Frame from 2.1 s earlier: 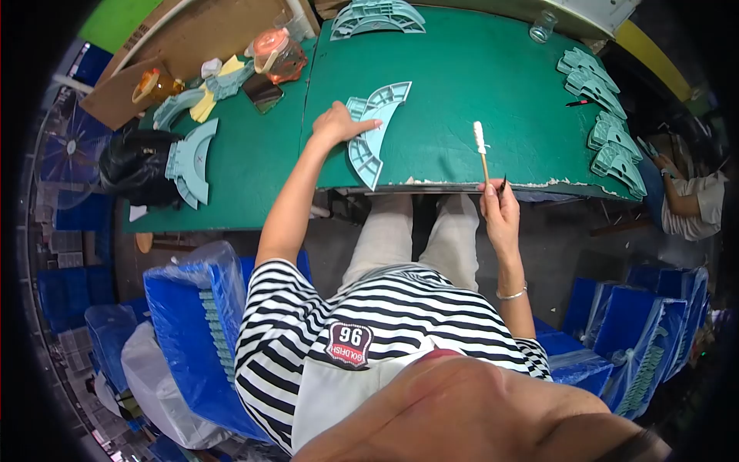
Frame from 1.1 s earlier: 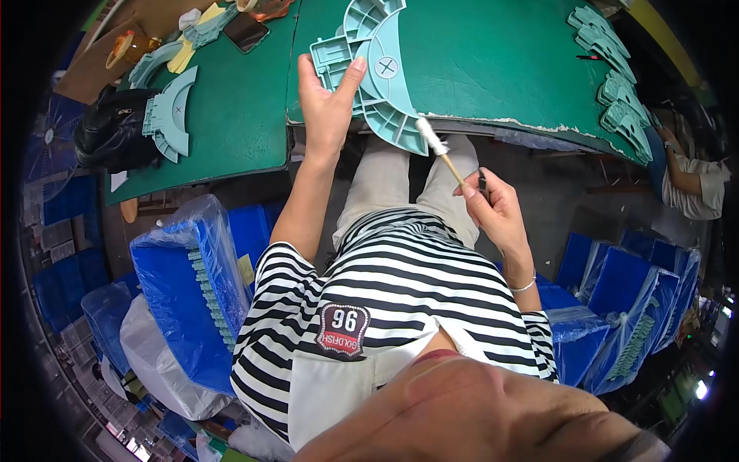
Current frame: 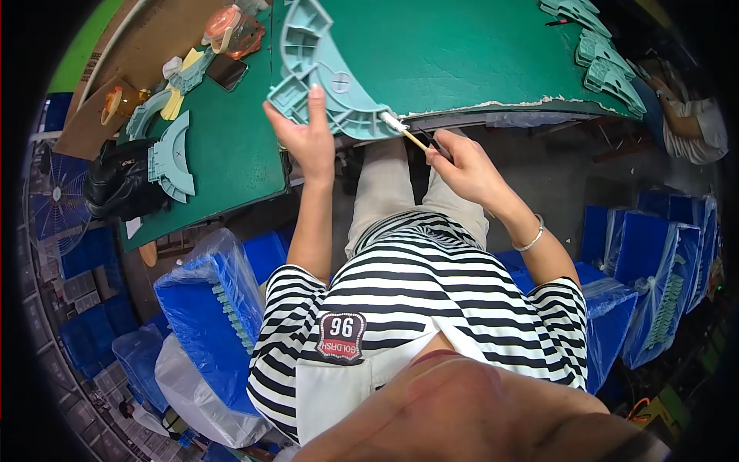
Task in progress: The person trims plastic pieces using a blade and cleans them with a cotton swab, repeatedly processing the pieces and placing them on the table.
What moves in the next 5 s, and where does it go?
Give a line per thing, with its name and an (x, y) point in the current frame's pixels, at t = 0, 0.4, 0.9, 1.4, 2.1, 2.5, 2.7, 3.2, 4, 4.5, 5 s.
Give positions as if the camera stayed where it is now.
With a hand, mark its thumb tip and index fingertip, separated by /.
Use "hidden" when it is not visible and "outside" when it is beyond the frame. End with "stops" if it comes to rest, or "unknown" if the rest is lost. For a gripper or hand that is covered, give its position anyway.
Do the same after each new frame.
curved mint-green plastic piece: (329, 88) (331, 90) (329, 96) (360, 118) (393, 145) (386, 139) (394, 140) (405, 165) (400, 139) (405, 138) (409, 143)
long wooden cotton swab: (411, 137) (406, 140) (447, 63) (441, 66) (460, 84) stops
thin dark trimming blade: (443, 150) (430, 158) (466, 84) (447, 98) (427, 160) (428, 169) (422, 151) (478, 166) (449, 210) (448, 208) (443, 213)
left hand: (319, 87)/(293, 82) (320, 88)/(299, 82) (313, 91)/(296, 78) (342, 107)/(334, 93) (378, 132)/(382, 120) (369, 127)/(371, 115) (376, 126)/(375, 112) (370, 148)/(385, 137) (360, 132)/(370, 115) (369, 138)/(378, 120) (371, 137)/(381, 122)
right hand: (429, 151)/(442, 155) (418, 158)/(431, 159) (460, 80)/(467, 80) (447, 95)/(447, 91) (422, 157)/(424, 163) (429, 163)/(431, 173) (409, 158)/(416, 161) (483, 150)/(477, 148) (424, 202)/(418, 188) (423, 201)/(417, 187) (419, 199)/(412, 185)

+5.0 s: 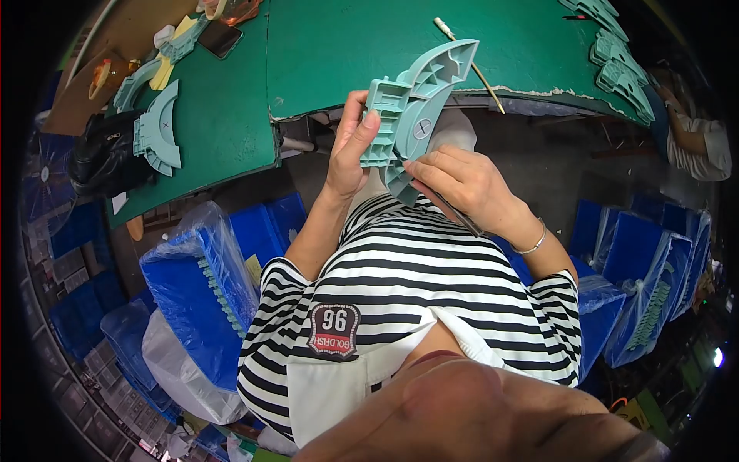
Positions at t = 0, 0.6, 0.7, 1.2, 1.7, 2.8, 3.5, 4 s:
curved mint-green plastic piece: (413, 122) (422, 150) (425, 152) (431, 157) (428, 157) (421, 149) (396, 102) (389, 95)
thin dark trimming blade: (445, 201) (449, 211) (452, 213) (460, 220) (465, 224) (453, 220) (441, 213) (437, 203)
left hand: (372, 113)/(384, 97) (400, 141)/(405, 135) (406, 142)/(411, 136) (418, 147)/(420, 141) (415, 144)/(420, 139) (401, 133)/(409, 130) (351, 90)/(364, 94) (346, 85)/(359, 92)
right hand: (420, 183)/(414, 168) (433, 202)/(437, 196) (434, 202)/(434, 196) (448, 219)/(454, 209) (450, 218)/(453, 208) (437, 205)/(436, 196) (418, 168)/(413, 154) (411, 159)/(407, 145)

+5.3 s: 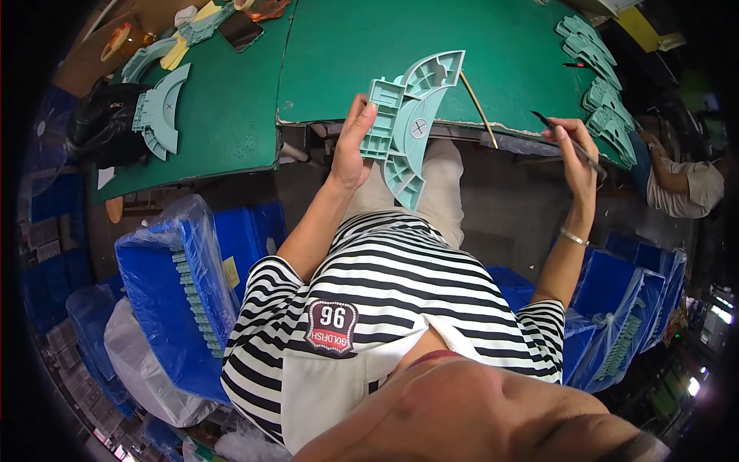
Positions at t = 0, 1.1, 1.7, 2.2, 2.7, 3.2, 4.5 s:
curved mint-green plastic piece: (408, 125) (427, 132) (432, 136) (427, 136) (420, 130) stops
thin dark trimming blade: (570, 142) (453, 213) (453, 222) (453, 214) (444, 222) (450, 231) hidden
left hand: (368, 102)/(383, 98) (389, 116)/(400, 108) (402, 124)/(412, 118) (391, 115)/(406, 111) (381, 109)/(396, 107) (371, 111)/(388, 95) (378, 101)/(401, 96)
right hand: (553, 131)/(547, 126) (426, 187)/(431, 181) (435, 193)/(439, 191) (427, 191)/(432, 183) (429, 188)/(422, 173) (425, 184)/(420, 167) (455, 161)/(459, 148)

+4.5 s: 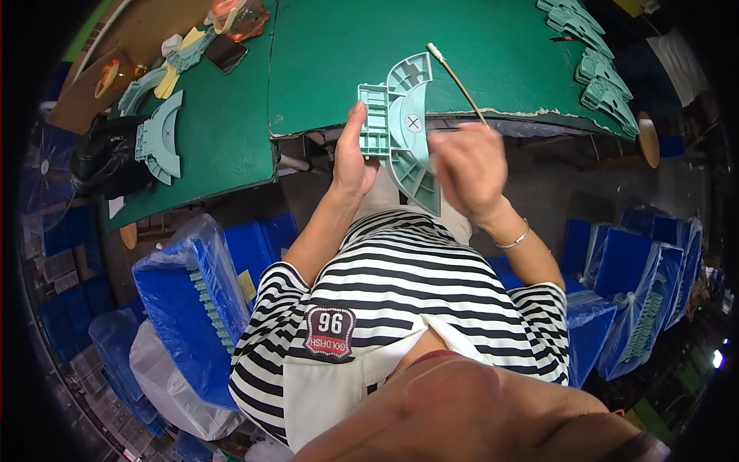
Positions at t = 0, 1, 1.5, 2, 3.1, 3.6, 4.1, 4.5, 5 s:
curved mint-green plastic piece: (402, 122) (317, 126) (316, 123) (265, 121) (169, 132) (166, 131) (159, 139) stops
thin dark trimming blade: hidden (490, 163) (459, 154) (456, 153) (440, 157) (444, 166) (421, 122) (403, 81) (401, 86)
left hand: (357, 104)/(380, 95) (263, 127)/(288, 109) (262, 129)/(285, 110) (229, 127)/(237, 113) (157, 127)/(148, 126) (155, 129)/(138, 124) (252, 56)/(245, 59) (344, 57)/(329, 62) (342, 57)/(327, 63)
right hand: (439, 152)/(437, 139) (478, 147)/(473, 136) (453, 147)/(441, 149) (448, 148)/(441, 146) (435, 154)/(428, 153) (435, 159)/(431, 158) (411, 129)/(412, 110) (395, 80)/(397, 73) (396, 86)/(398, 80)

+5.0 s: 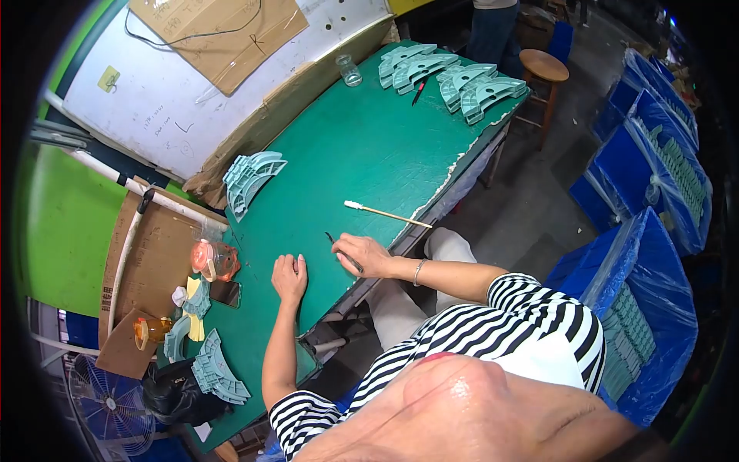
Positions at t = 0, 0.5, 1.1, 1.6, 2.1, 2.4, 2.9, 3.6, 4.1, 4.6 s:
left hand: (300, 257)/(294, 268) (297, 257)/(291, 268) (298, 257)/(289, 262) (297, 255)/(288, 259) (298, 255)/(289, 261) (298, 256)/(289, 262) (297, 257)/(289, 262) outside outside outside

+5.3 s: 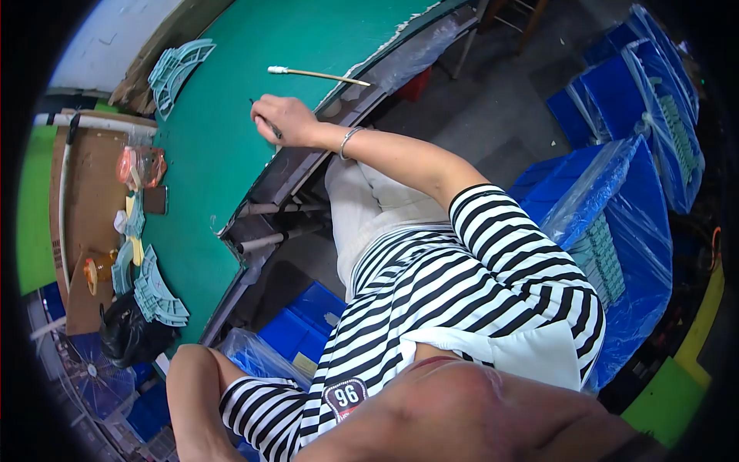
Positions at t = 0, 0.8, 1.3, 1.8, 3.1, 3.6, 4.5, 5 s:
thin dark trimming blade: (267, 120) (268, 135) (267, 134) (266, 125) hidden (268, 106) (264, 109) (325, 167)
curved mint-green plastic piece: hidden hidden hidden outside outside (190, 121) (227, 197) (288, 185)
curved mint-green plastic piece: hidden hidden hidden outside outside (201, 127) (206, 200) (206, 200)
left hand: outside (350, 223)/(344, 223) (365, 246)/(355, 253) (388, 225)/(383, 225) outside (221, 141)/(175, 133) (218, 220)/(220, 206) (273, 195)/(277, 184)
right hand: (261, 122)/(259, 119) (262, 128)/(264, 122) (264, 128)/(265, 122) (262, 129)/(261, 122) (266, 152)/(261, 141) (265, 109)/(260, 97) (264, 108)/(250, 107) (321, 167)/(333, 174)

